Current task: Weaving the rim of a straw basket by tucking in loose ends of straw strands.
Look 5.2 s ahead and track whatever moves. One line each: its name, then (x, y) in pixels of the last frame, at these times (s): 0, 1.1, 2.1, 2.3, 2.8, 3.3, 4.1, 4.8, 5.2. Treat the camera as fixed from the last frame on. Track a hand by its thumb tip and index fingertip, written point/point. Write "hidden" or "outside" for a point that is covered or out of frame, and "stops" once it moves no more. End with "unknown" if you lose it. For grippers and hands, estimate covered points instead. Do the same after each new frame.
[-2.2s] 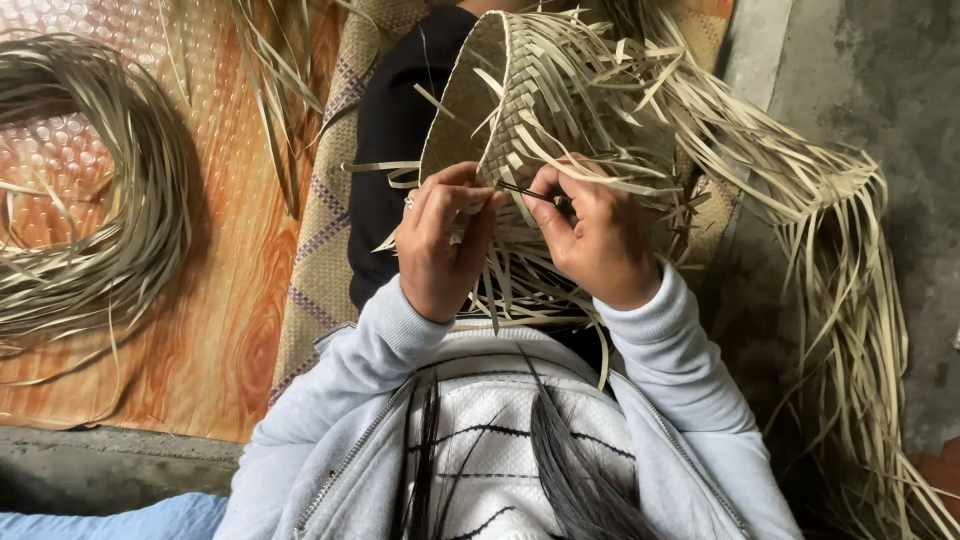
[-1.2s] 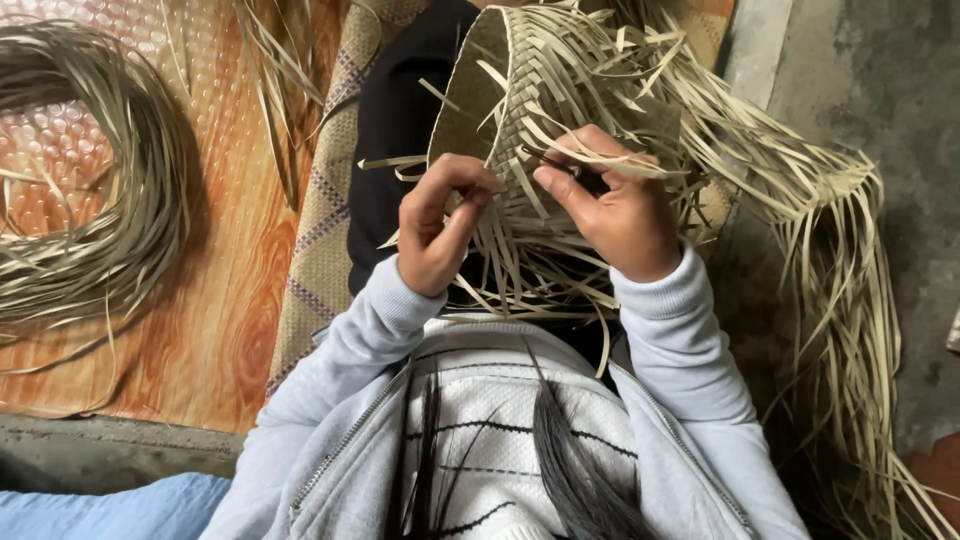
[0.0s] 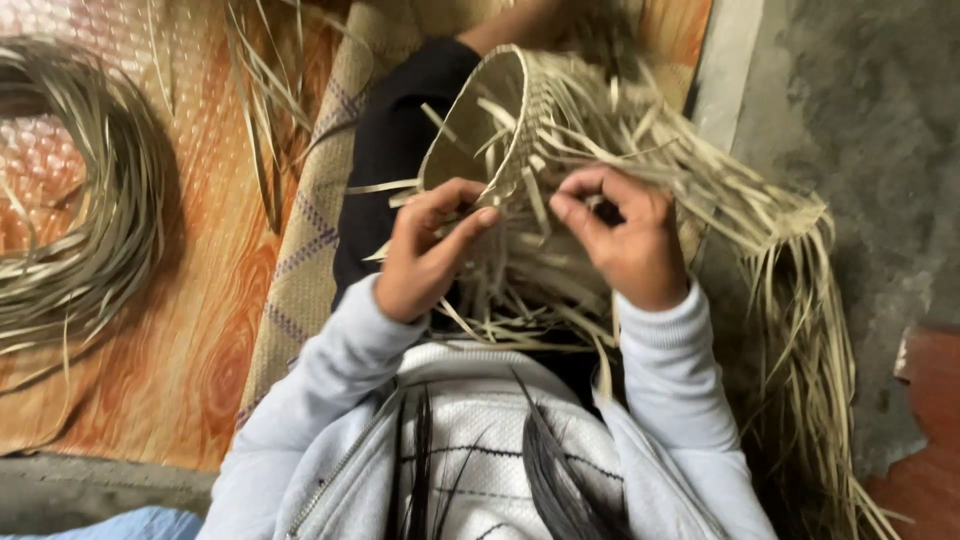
woven straw basket with loose ends: (540, 180) (511, 210) (511, 208) (510, 209) (510, 220) (526, 246) (521, 253) (527, 249) (530, 244)
thin dark metal weaving tool: (597, 204) (547, 241) (562, 253) (556, 255) (566, 227) (578, 193) (566, 236) (554, 252) (592, 214)
left hand: (496, 215)/(500, 209) (502, 225)/(483, 224) (474, 237)/(466, 227) (474, 224)/(469, 218) (459, 197)/(470, 213) (498, 197)/(501, 220) (522, 227)/(507, 250) (532, 219)/(511, 244) (533, 248)/(533, 243)
right hand: (550, 198)/(558, 190) (517, 230)/(527, 238) (527, 245)/(534, 248) (522, 240)/(527, 249) (576, 231)/(604, 199) (647, 167)/(606, 180) (620, 200)/(586, 222) (563, 237)/(557, 238) (566, 239)/(576, 229)

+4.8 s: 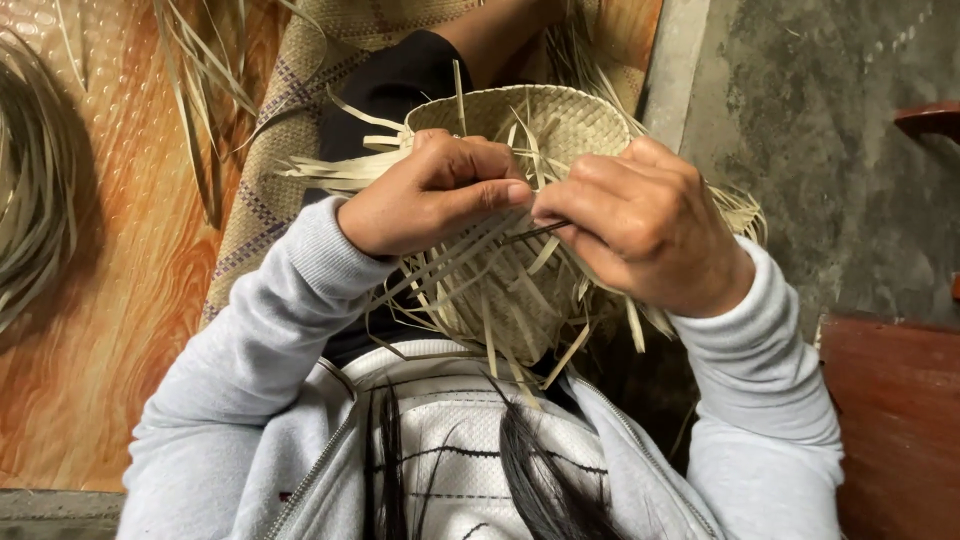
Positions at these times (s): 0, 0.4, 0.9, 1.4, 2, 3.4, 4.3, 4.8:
woven straw basket with loose ends: (518, 225) (520, 220) (495, 201) (473, 194) stops
thin dark metal weaving tool: (543, 228) (579, 191) (555, 241) (488, 249) (490, 267) (495, 280) (509, 253) (507, 248)
left hand: (526, 195)/(500, 221) (523, 224)/(523, 219) (439, 195)/(449, 192) (441, 224)/(414, 195) (430, 225)/(420, 206) (446, 224)/(438, 225) (434, 239)/(440, 214) (431, 268)/(453, 230)
right hand: (550, 214)/(547, 213) (554, 215)/(564, 205) (523, 217)/(528, 206) (476, 223)/(487, 230) (488, 221)/(491, 226) (500, 231)/(504, 233) (514, 205)/(517, 207) (505, 220)/(506, 217)

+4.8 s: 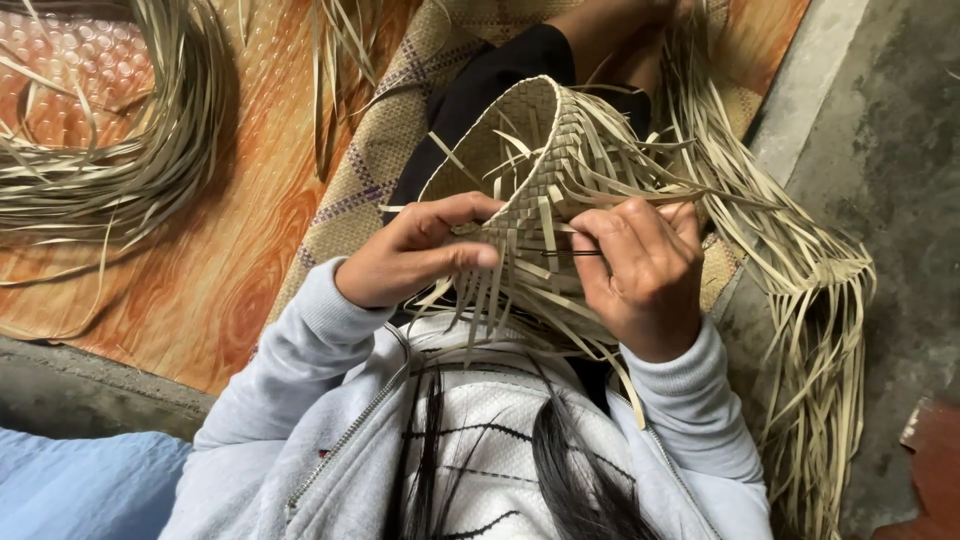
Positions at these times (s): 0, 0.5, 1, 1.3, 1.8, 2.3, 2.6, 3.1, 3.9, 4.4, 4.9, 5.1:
woven straw basket with loose ends: (552, 195) (540, 194) (539, 195) (535, 198) (548, 191) (540, 200) (549, 202) (543, 218) (535, 221) (548, 211) (530, 219) (538, 229)
thin dark metal weaving tool: (570, 252) (573, 234) (564, 226) (568, 228) (574, 225) (619, 196) (879, 206) (550, 188) (526, 176) (496, 145) (472, 194) (452, 201)
left hand: (489, 259)/(518, 225) (504, 234)/(507, 238) (492, 219)/(490, 225) (498, 218)/(496, 218) (496, 183)/(500, 191) (504, 204)/(501, 196) (511, 207)/(503, 199) (541, 214)/(530, 204) (529, 188)/(506, 179) (503, 174)/(483, 178) (479, 219)/(482, 217) (461, 219)/(471, 228)
right hand: (573, 223)/(575, 220) (548, 233)/(557, 231) (544, 226)/(558, 225) (546, 228)/(560, 226) (551, 224)/(563, 222) (593, 197)/(605, 199) (780, 158)/(832, 124) (571, 189)/(568, 189) (549, 177)/(546, 163) (516, 166)/(517, 153) (524, 192)/(510, 193) (507, 197)/(502, 201)

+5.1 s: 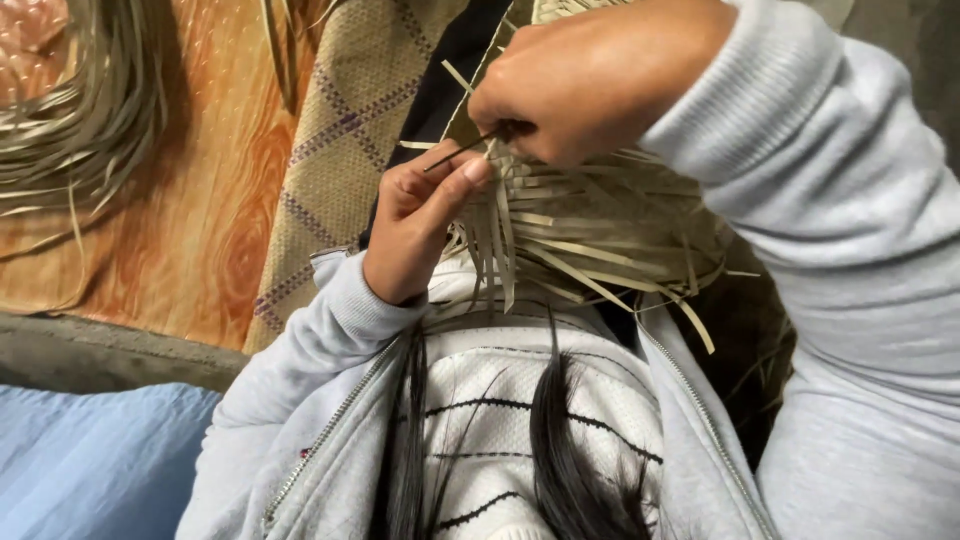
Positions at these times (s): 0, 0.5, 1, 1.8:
woven straw basket with loose ends: (578, 172) (600, 176) stops
thin dark metal weaving tool: (468, 147) (484, 133) (498, 110) (492, 118)
left hand: (479, 171)/(493, 179) (478, 177)/(493, 189) (489, 177)/(500, 183) (512, 195)/(501, 195)
right hand: (535, 134)/(530, 139) (528, 143)/(520, 151) (529, 154)/(517, 147) (526, 158)/(533, 146)

